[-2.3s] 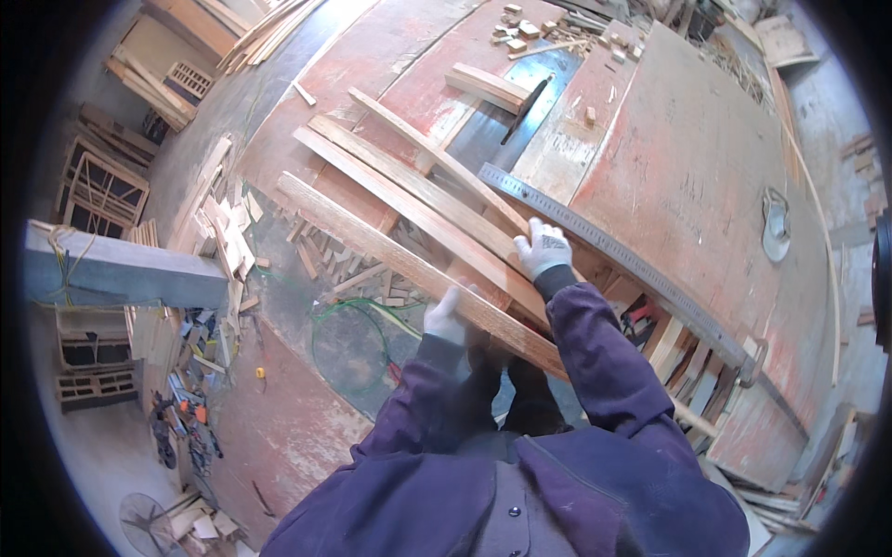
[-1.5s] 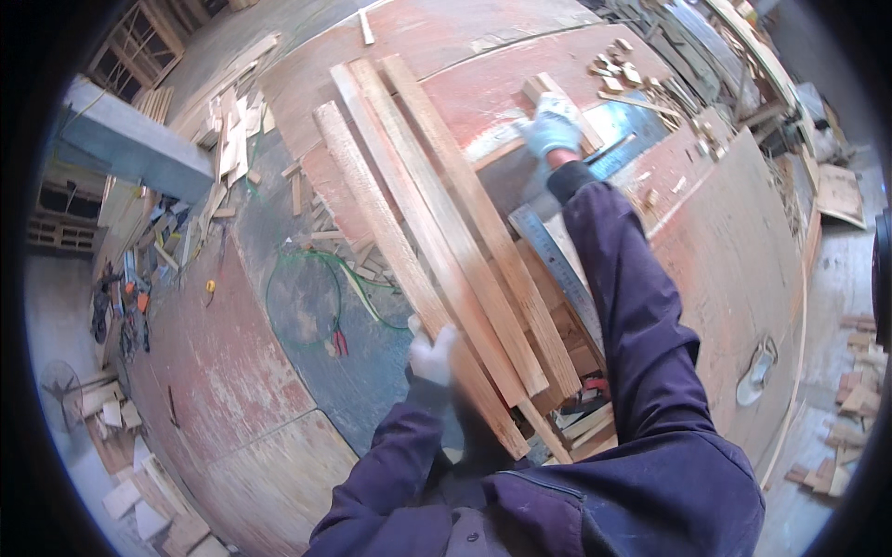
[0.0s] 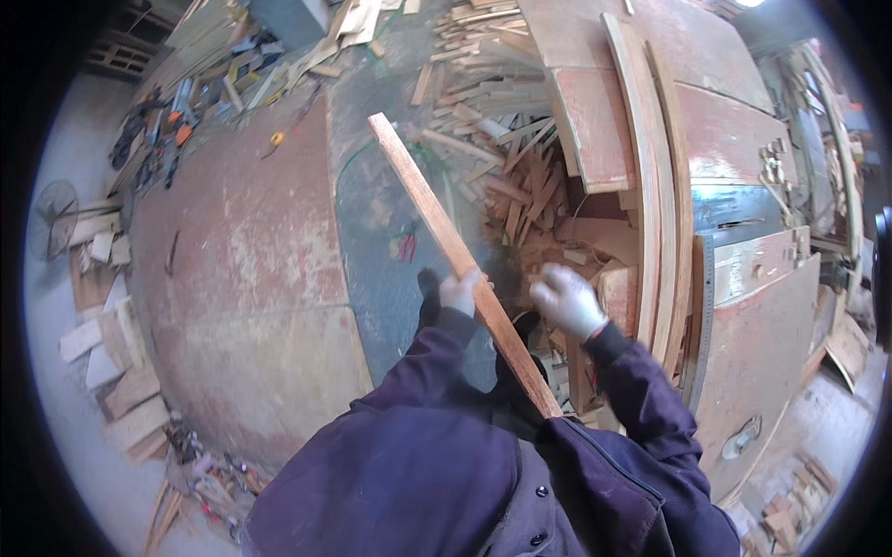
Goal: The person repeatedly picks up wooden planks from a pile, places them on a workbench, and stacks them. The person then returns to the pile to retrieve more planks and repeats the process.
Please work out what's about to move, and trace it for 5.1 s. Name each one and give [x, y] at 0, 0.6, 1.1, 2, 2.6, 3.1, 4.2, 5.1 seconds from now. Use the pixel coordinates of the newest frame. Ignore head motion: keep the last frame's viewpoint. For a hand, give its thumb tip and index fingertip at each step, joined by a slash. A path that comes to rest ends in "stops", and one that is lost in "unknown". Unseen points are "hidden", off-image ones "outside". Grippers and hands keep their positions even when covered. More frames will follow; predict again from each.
reddish wooden plank: [463, 262] [484, 222] [458, 164] [493, 148] [486, 123] [526, 90] [556, 70] [552, 70]
left hand: [474, 268]/[476, 270] [436, 237]/[441, 239] [353, 238]/[359, 244] [305, 137]/[311, 148] [309, 102]/[312, 112] [349, 44]/[352, 53] [364, 39]/[363, 46] [374, 26]/[374, 32]
right hand: [534, 292]/[542, 275] [498, 291]/[500, 304] [480, 219]/[481, 236] [424, 214]/[411, 230] [461, 130]/[445, 136] [517, 78]/[517, 88] [479, 85]/[482, 97] [401, 67]/[396, 69]

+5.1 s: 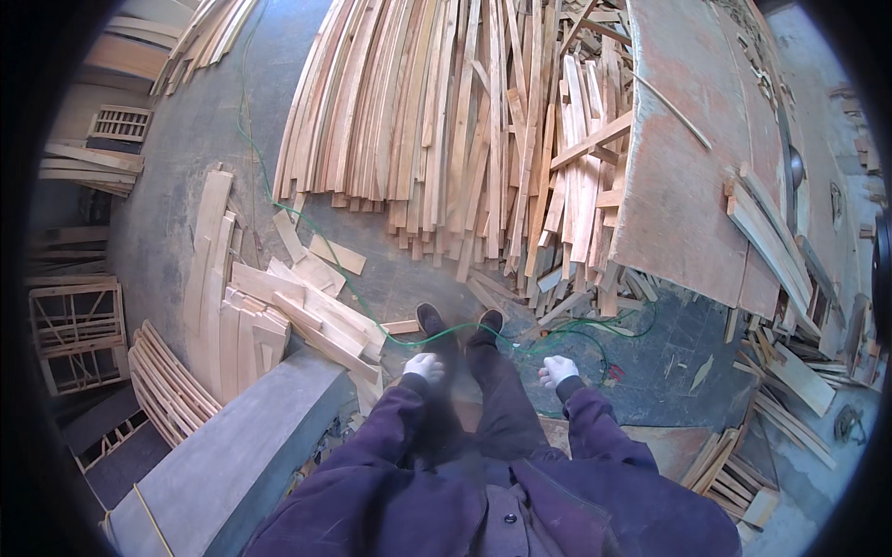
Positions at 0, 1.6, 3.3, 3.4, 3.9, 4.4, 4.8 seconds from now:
pair of long pale wooden planks: hidden [410, 143] [476, 162] [466, 183] [473, 252] [617, 407] [658, 458]
left hand: [431, 354]/[435, 354] [413, 187]/[391, 184] [479, 283]/[481, 282] [468, 228]/[481, 242] [469, 241]/[488, 261] [621, 361]/[615, 360] [673, 358]/[659, 362]
right hand: [546, 360]/[542, 364] [669, 239]/[697, 226] [496, 439]/[521, 432] [497, 479]/[523, 474] [492, 518]/[518, 510] [598, 526]/[617, 524] [636, 536]/[648, 533]

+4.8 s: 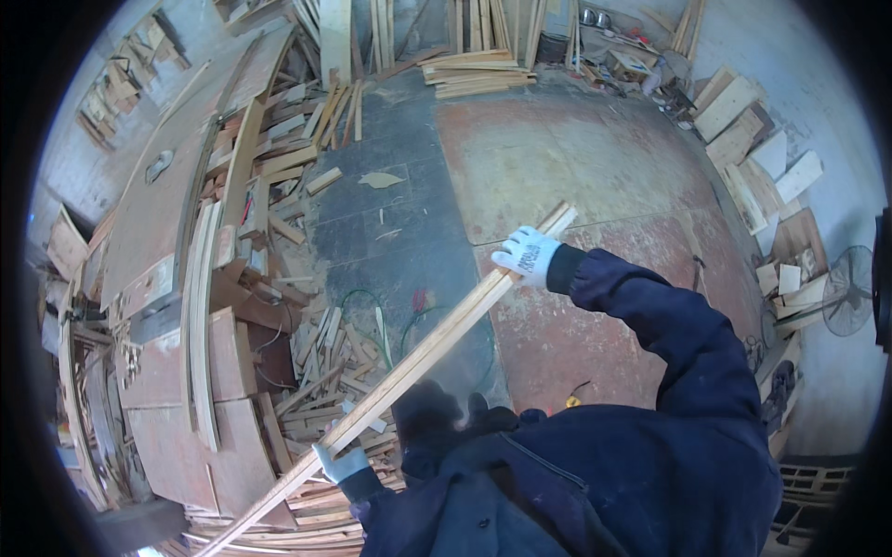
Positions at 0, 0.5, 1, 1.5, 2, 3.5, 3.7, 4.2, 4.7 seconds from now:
pair of long pale wooden planks: [383, 394] [331, 318] [279, 287] [268, 252] [253, 234] [225, 233] [218, 240] [177, 332] [153, 377]
left hand: [309, 444]/[327, 425] [271, 420]/[289, 406] [242, 417]/[252, 401] [229, 392]/[242, 387] [217, 363]/[233, 361] [214, 353]/[226, 354] [222, 331]/[232, 332] [192, 425]/[200, 419] [205, 411]/[206, 417]
right hand: [515, 276]/[502, 262] [380, 201]/[396, 193] [301, 168]/[313, 156] [288, 144]/[276, 136] [271, 139]/[264, 133] [243, 126]/[241, 124] [261, 122]/[248, 124] [185, 225]/[177, 221] [166, 331]/[163, 324]

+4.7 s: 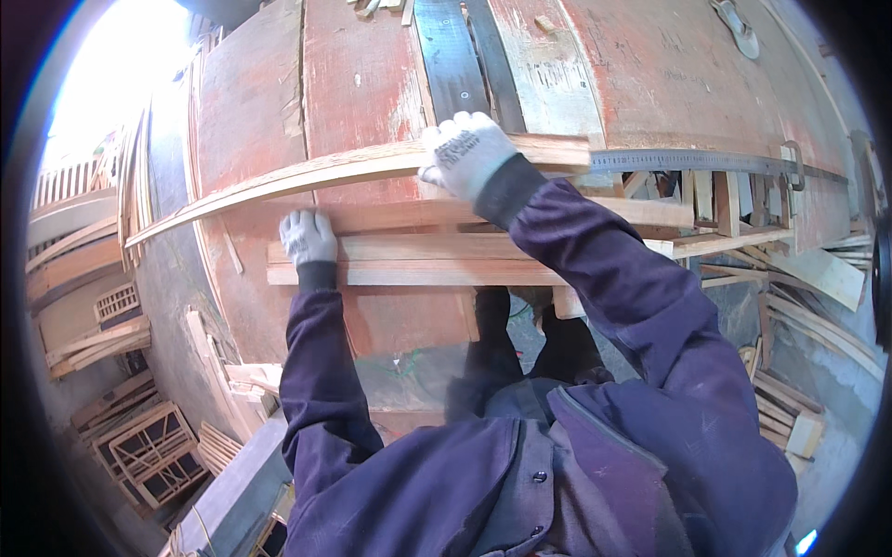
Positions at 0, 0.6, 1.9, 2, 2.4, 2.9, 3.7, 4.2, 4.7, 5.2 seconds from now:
pair of long pale wooden planks: [314, 173] [313, 164] [295, 141] [295, 140] [294, 133] [295, 129] [333, 147] [602, 133] [656, 129] [668, 136]
left hand: [322, 216]/[315, 213] [291, 186]/[279, 157] [264, 172]/[255, 151] [264, 170]/[255, 150] [261, 164]/[255, 144] [264, 160]/[255, 140] [306, 179]/[293, 151] [583, 152]/[575, 130] [636, 137]/[627, 116] [650, 134]/[635, 117]
right hand: [422, 171]/[439, 149] [412, 155]/[423, 129] [375, 125]/[385, 104] [375, 124]/[385, 101] [373, 117]/[383, 95] [372, 111]/[384, 89] [464, 140]/[478, 110] [708, 132]/[709, 124] [724, 123]/[722, 124] [732, 135]/[729, 133]

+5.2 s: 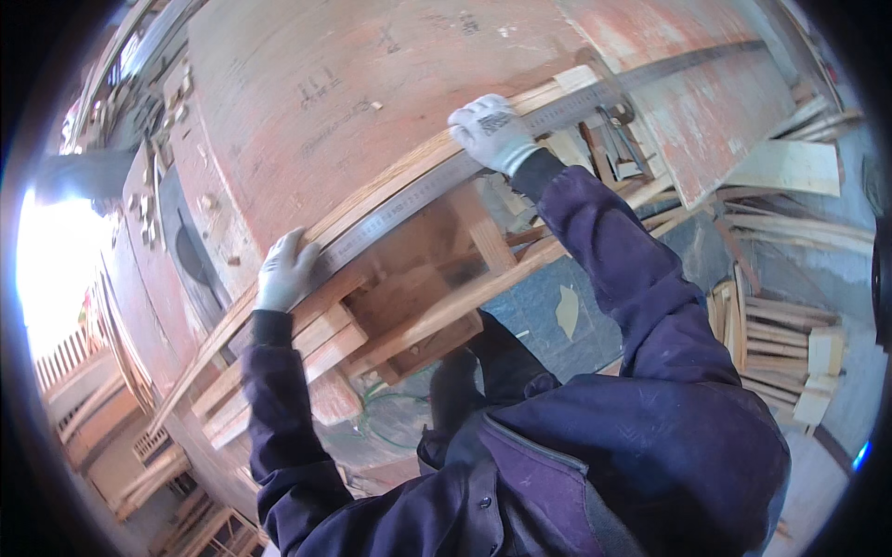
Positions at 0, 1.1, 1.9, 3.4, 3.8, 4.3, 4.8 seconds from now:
pair of long pale wooden planks: [328, 231] [287, 221] [271, 186] [345, 194] [344, 370] [323, 388] [321, 383]
left hand: [313, 242]/[303, 227] [298, 179]/[300, 188] [282, 151]/[283, 162] [292, 204]/[303, 224] [278, 410]/[277, 408] [253, 416]/[257, 416] [251, 414]/[255, 417]
right hand: [455, 128]/[457, 124] [444, 85]/[440, 73] [422, 54]/[423, 46] [441, 94]/[459, 94] [369, 371]/[353, 343] [231, 372]/[215, 359] [181, 306]/[176, 277]

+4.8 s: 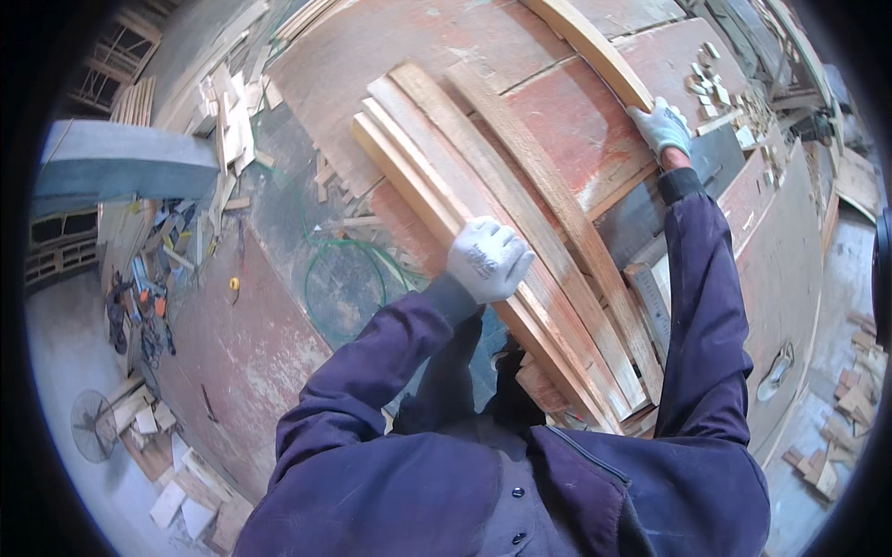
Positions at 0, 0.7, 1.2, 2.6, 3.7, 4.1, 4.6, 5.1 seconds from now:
pair of long pale wooden planks: [488, 278] [493, 275] [490, 280] [472, 307] stops
pair of sawn wooden planks: [574, 31] [554, 61] [561, 70] [677, 361] [631, 272] [610, 240] [632, 266] [663, 321]
left hand: [530, 252]/[519, 254] [527, 251]/[518, 252] [532, 255]/[538, 235] [681, 357]/[681, 338] [544, 194]/[539, 175] [424, 17]/[418, 31] outside [441, 29]/[432, 18]
right hand: [628, 107]/[655, 108] [567, 129]/[587, 137] [628, 264]/[647, 250] [703, 404]/[700, 402] [696, 408]/[698, 406] [693, 390]/[696, 386] [694, 404]/[695, 398] [694, 387]/[697, 385]

